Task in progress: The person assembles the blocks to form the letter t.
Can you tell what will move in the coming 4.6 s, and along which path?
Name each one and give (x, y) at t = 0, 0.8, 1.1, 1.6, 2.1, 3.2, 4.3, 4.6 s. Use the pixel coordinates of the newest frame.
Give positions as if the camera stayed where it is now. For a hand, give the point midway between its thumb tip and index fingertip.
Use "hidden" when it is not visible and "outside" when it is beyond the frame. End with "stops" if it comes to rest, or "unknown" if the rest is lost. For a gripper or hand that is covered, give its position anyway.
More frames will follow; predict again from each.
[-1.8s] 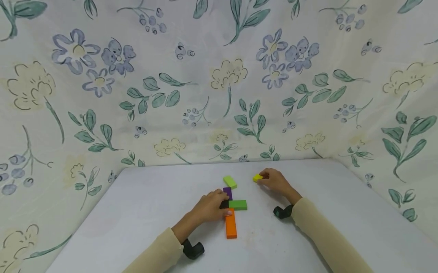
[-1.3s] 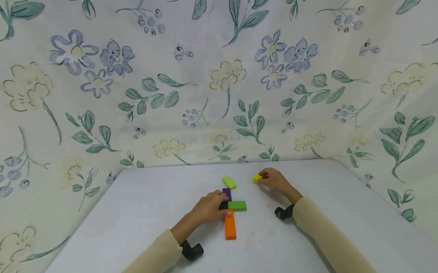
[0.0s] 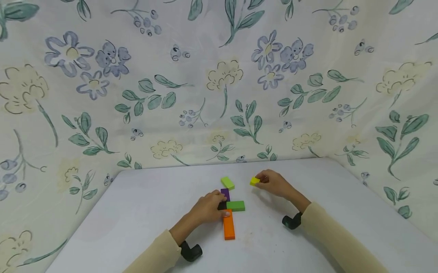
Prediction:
small yellow block: (255, 181) (249, 192) (244, 199) (241, 210) (237, 222) (237, 245) stops
right hand: (251, 182) (245, 194) (240, 201) (237, 213) (233, 225) (235, 248) stops

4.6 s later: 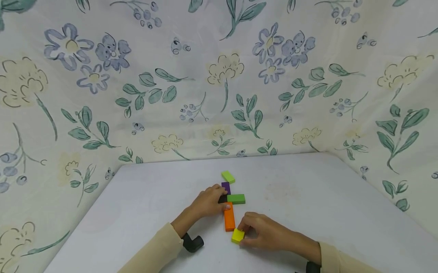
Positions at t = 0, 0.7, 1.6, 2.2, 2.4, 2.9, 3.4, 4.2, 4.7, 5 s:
right hand: (235, 240) (235, 240) (235, 239) (234, 239) (234, 238) (235, 235) (235, 227) (239, 203) (240, 193) (240, 186)

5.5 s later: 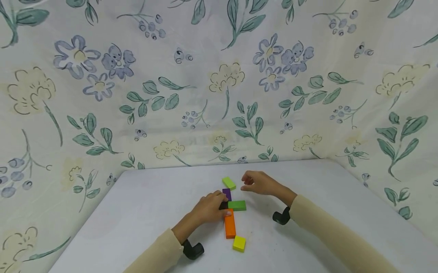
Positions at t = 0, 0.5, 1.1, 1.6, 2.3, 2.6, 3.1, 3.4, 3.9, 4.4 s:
right hand: (237, 186) (235, 183) (231, 181) (228, 182) (225, 184) stops

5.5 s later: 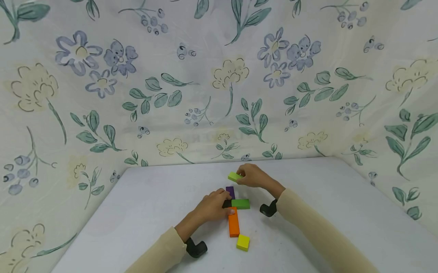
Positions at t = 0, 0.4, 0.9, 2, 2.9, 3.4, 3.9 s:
light green block: (235, 177) (239, 183) (244, 195) (259, 223) (262, 242) stops
right hand: (232, 180) (236, 185) (241, 198) (255, 226) (260, 243) stops

